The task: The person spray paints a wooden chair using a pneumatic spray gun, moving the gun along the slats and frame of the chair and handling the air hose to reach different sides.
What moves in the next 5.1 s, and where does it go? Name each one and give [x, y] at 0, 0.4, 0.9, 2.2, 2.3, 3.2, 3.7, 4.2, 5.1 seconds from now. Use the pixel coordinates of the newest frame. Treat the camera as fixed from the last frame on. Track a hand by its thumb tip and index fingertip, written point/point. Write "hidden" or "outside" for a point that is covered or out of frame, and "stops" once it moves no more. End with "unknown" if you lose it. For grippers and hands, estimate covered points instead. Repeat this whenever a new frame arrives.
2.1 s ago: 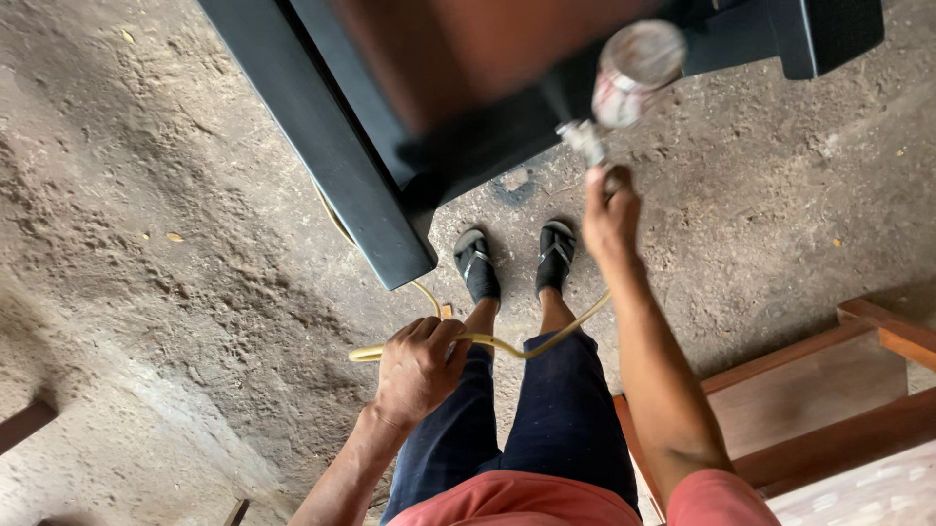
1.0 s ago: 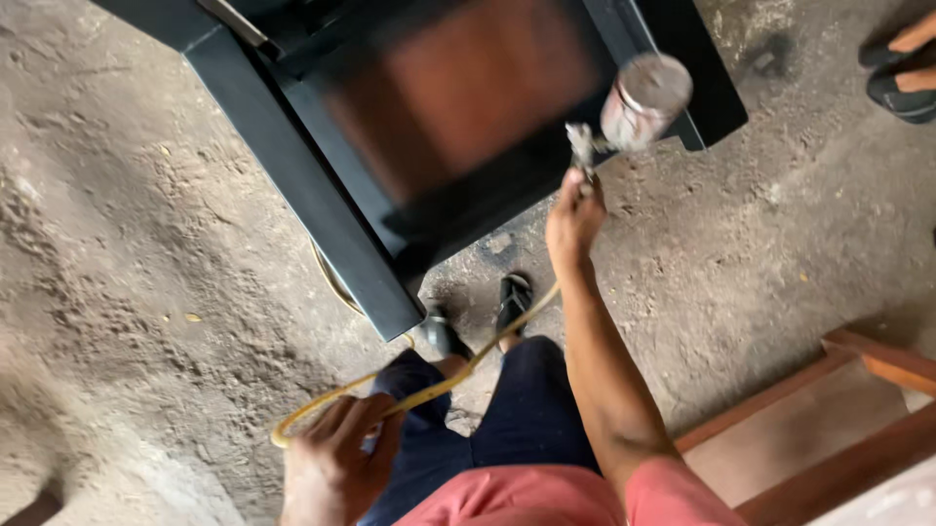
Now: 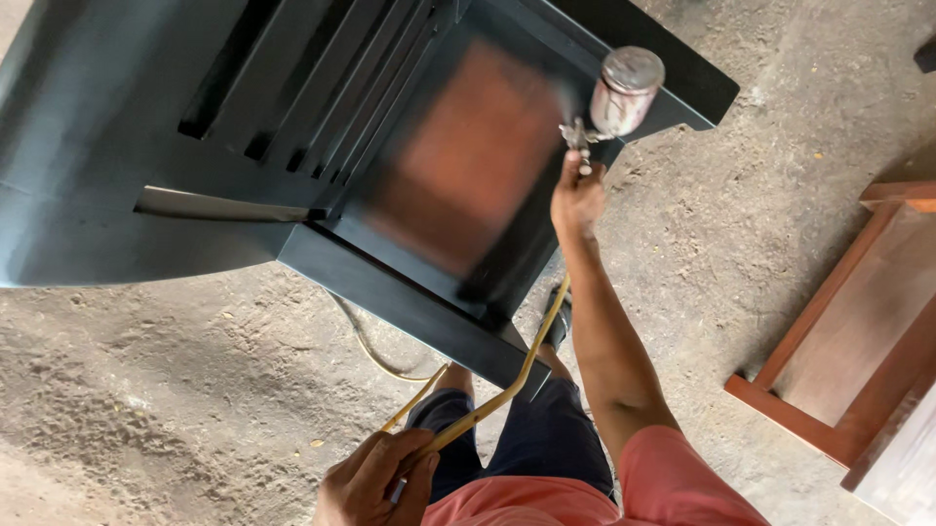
spray gun with paint cup: [607, 114] [536, 71] [628, 148] [636, 137] [620, 129] [706, 196] [595, 276] [597, 253] [570, 254]
yellow air hose: [461, 425] [467, 412] [491, 311] [457, 319] [459, 326] [645, 460] [674, 525] outside [749, 500]
left hand: [430, 459]/[423, 435] [435, 446]/[429, 424] [440, 322]/[437, 311] [404, 334]/[401, 321] [408, 341]/[405, 329] [606, 489]/[601, 474] outside outside outside
right hand: [573, 151]/[585, 166] [515, 123]/[531, 134] [589, 182]/[601, 196] [587, 166]/[606, 186] [577, 163]/[601, 182] [678, 249]/[689, 245] [621, 310]/[623, 305] [621, 298]/[613, 291] [600, 286]/[601, 272]

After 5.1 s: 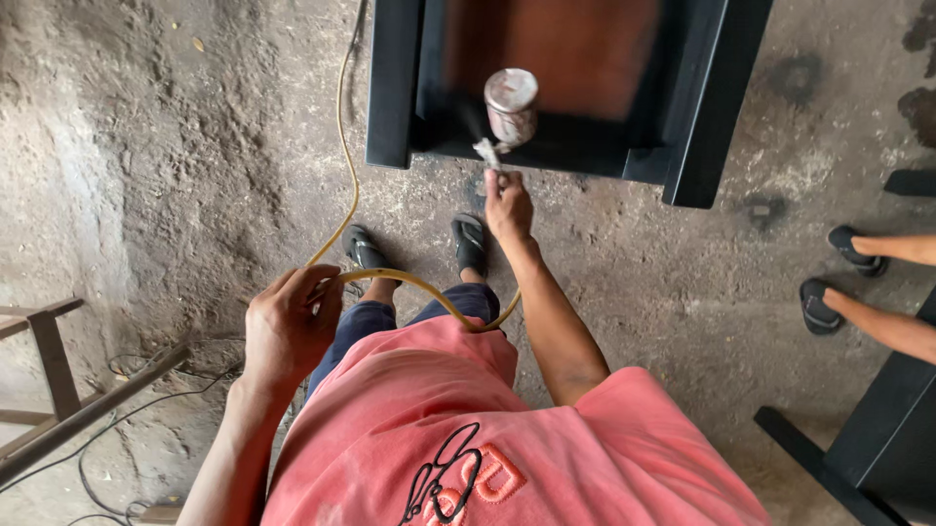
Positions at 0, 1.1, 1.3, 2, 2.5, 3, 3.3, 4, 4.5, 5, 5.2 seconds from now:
spray gun with paint cup: [505, 131] [476, 120] [516, 124] [609, 134] [492, 110] [485, 166] [462, 179] [452, 172] [569, 99] [495, 98] [550, 111]
yellow air hose: [380, 273] [376, 260] [396, 258] [414, 252] [404, 269] [499, 291] [490, 307] [456, 306] [376, 258] [403, 253] [426, 250]
left hand: [336, 283]/[333, 271] [350, 266]/[346, 252] [367, 260]/[365, 248] [386, 261]/[384, 245] [375, 248]/[370, 237] [495, 252]/[522, 223] [484, 271]/[515, 242] [463, 278]/[451, 249] [339, 266]/[329, 261] [379, 262]/[373, 251] [398, 258]/[396, 247]
right hand: [489, 169]/[500, 176] [468, 160]/[475, 166] [501, 162]/[511, 165] [579, 163]/[583, 176] [488, 155]/[491, 161] [500, 242]/[502, 213] [487, 254]/[487, 223] [481, 233]/[481, 212] [538, 138]/[537, 142] [480, 136]/[486, 150] [524, 147]/[533, 158]

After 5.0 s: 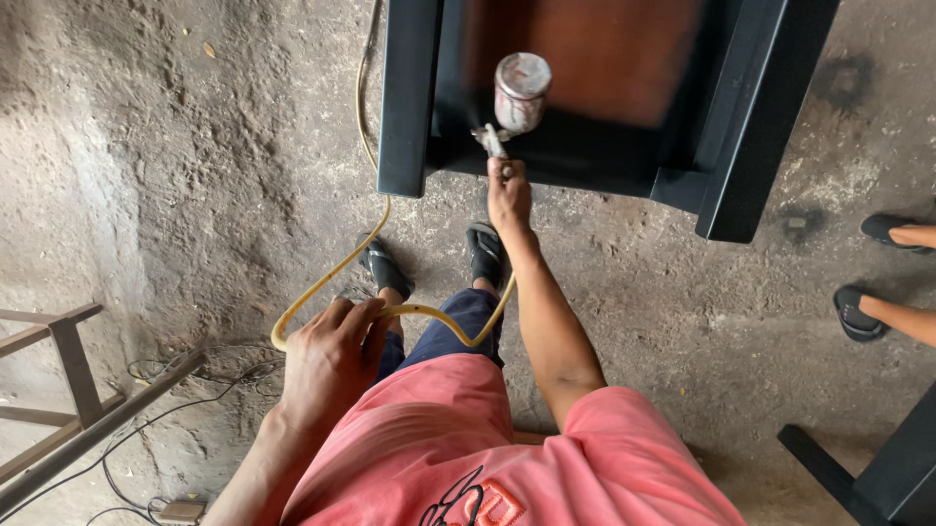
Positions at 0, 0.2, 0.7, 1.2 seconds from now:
spray gun with paint cup: [512, 117] [571, 131] [682, 160] [574, 134]
yellow air hose: [412, 310] [437, 307] [466, 284] [402, 250]
left hand: [386, 321]/[380, 309] [407, 316]/[404, 305] [432, 288]/[435, 275] [374, 244]/[374, 231]
right hand: [496, 159]/[502, 170] [543, 170]/[552, 179] [631, 187]/[647, 203] [541, 168]/[544, 176]

